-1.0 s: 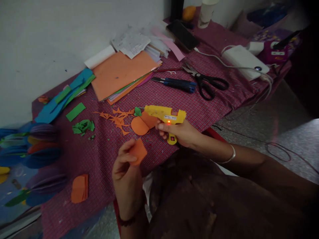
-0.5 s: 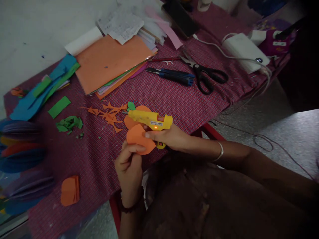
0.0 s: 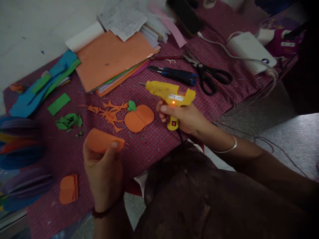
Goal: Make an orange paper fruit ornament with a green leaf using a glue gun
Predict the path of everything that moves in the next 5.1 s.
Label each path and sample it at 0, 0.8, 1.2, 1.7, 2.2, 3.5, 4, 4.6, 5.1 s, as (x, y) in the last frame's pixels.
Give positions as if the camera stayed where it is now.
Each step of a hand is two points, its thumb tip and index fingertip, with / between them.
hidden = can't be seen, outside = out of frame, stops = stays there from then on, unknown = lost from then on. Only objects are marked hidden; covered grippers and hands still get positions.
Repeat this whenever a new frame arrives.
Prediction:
yellow glue gun: (172, 96) (158, 108) (145, 110) (135, 114) (134, 118) (134, 112) (134, 112) (136, 112) (137, 111)
stack of orange paper cutouts: (105, 143) (120, 125) (128, 131) (125, 136) (129, 137) (121, 131) (122, 130) (123, 132) (125, 132)
left hand: (119, 141)/(105, 134) (102, 119)/(120, 116) (114, 123)/(128, 117) (113, 128)/(122, 123) (121, 133)/(132, 130) (121, 130)/(123, 124) (121, 128)/(124, 121) (123, 130)/(126, 126) (123, 130)/(125, 127)
right hand: (156, 109)/(159, 106) (148, 121)/(150, 118) (135, 125)/(136, 121) (127, 131)/(126, 121) (130, 133)/(131, 129) (118, 137)/(125, 122) (118, 139)/(126, 124) (120, 133)/(126, 122) (123, 128)/(127, 121)

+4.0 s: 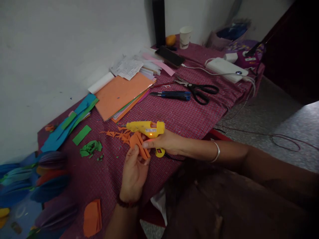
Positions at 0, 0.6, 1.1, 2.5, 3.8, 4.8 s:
yellow glue gun: (149, 129) (150, 128) (150, 127) (159, 121) (168, 132) (162, 134)
stack of orange paper cutouts: (140, 145) (141, 147) (143, 147) (170, 177) (157, 170) (158, 179)
single rounded orange paper cutout: hidden hidden hidden (156, 141) (152, 153) (155, 157)
left hand: (139, 144)/(139, 139) (140, 145)/(141, 142) (140, 146)/(141, 143) (155, 176)/(164, 172) (147, 172)/(154, 167) (150, 178)/(155, 173)
right hand: (140, 152)/(143, 140) (142, 146)/(142, 138) (142, 142)/(142, 138) (154, 140)/(153, 132) (165, 142)/(174, 136) (160, 145)/(166, 140)

